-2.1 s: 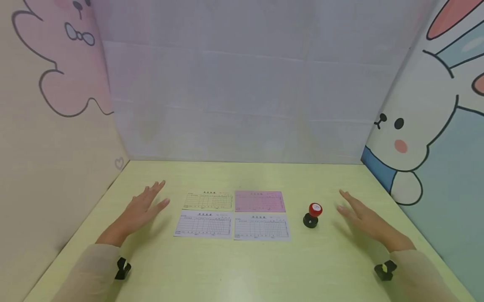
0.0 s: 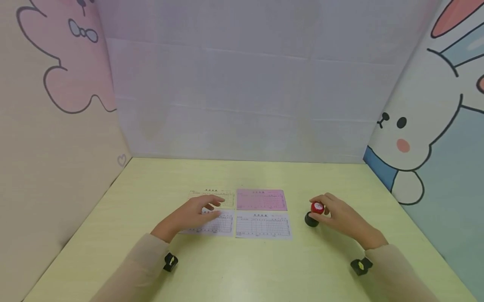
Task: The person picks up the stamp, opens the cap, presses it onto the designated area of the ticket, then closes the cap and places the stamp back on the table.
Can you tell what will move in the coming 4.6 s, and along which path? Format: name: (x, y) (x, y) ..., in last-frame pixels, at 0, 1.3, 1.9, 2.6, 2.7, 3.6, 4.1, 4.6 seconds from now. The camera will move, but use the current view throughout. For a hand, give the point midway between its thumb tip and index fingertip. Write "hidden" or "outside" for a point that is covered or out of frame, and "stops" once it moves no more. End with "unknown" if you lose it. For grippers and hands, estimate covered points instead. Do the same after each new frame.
red-handled stamp: (315, 213) (301, 210) (292, 208) (288, 206) (287, 206) (287, 204) (287, 206) (306, 200)
round black stamp cap: (311, 223) (290, 215) (278, 210) (274, 206) (273, 207) (272, 204) (272, 205) (246, 195)
left hand: (221, 207) (259, 212) (272, 210) (277, 206) (277, 206) (275, 205) (271, 203) (250, 196)
right hand: (309, 210) (302, 209) (295, 208) (292, 207) (292, 208) (292, 206) (295, 205) (312, 200)

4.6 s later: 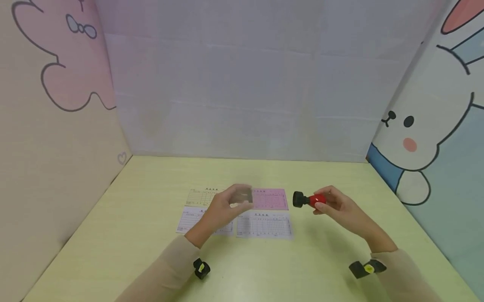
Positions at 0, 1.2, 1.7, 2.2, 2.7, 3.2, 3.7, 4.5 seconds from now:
red-handled stamp: (309, 200) (308, 203) (314, 202) (322, 203) (327, 204) stops
round black stamp cap: (247, 195) (258, 200) (272, 206) (289, 218) (300, 222) (302, 226) (305, 228) (305, 229)
left hand: (251, 197) (258, 204) (272, 208) (290, 218) (301, 222) (303, 228) (305, 231) (302, 226)
right hand: (314, 201) (313, 202) (317, 200) (325, 201) (331, 201) (328, 202) stops

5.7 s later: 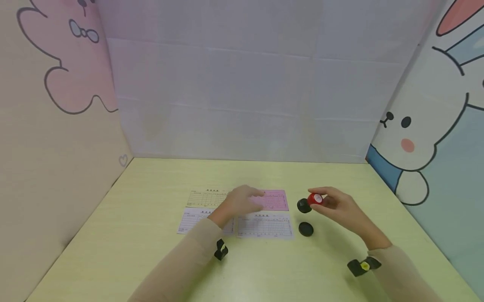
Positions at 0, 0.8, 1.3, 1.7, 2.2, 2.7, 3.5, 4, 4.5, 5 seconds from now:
red-handled stamp: (310, 202) (295, 202) (290, 202) (285, 203) (277, 199) (259, 195) (239, 194) (231, 195) (228, 193) (226, 194)
left hand: (263, 200) (231, 192) (204, 190) (194, 191) (192, 194) stops
right hand: (309, 199) (295, 199) (289, 199) (284, 200) (274, 196) (255, 191) (234, 187) (225, 190) (222, 188) (219, 188)

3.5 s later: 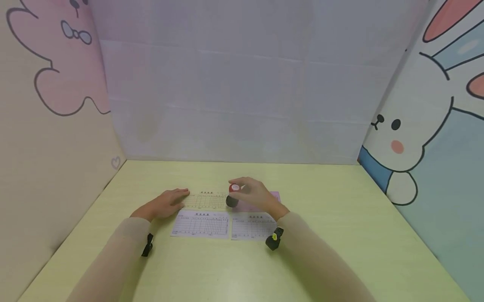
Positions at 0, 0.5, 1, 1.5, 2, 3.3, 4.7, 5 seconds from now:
red-handled stamp: (234, 195) (226, 197) (222, 195) stops
right hand: (228, 189) (220, 191) (216, 189) stops

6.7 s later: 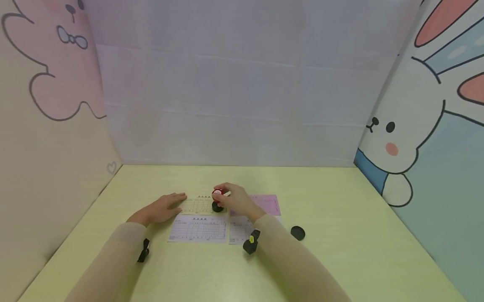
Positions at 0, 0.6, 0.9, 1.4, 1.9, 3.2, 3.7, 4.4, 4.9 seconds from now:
red-handled stamp: (218, 200) (222, 197) (225, 197) (237, 196) (250, 194) (271, 195) (279, 197) (282, 199) (283, 202)
right hand: (212, 193) (217, 190) (221, 190) (232, 189) (245, 187) (267, 189) (274, 191) (278, 193) (279, 195)

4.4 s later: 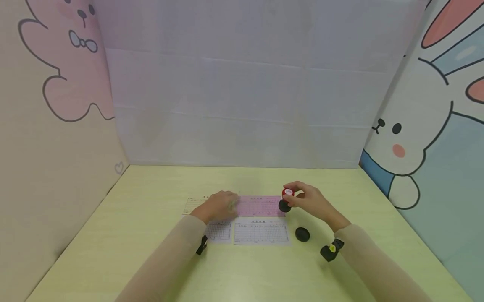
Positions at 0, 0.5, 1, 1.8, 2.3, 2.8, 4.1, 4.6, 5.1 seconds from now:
red-handled stamp: (287, 200) (287, 202) (284, 202) (276, 203) stops
right hand: (282, 194) (284, 196) (280, 197) (272, 197) stops

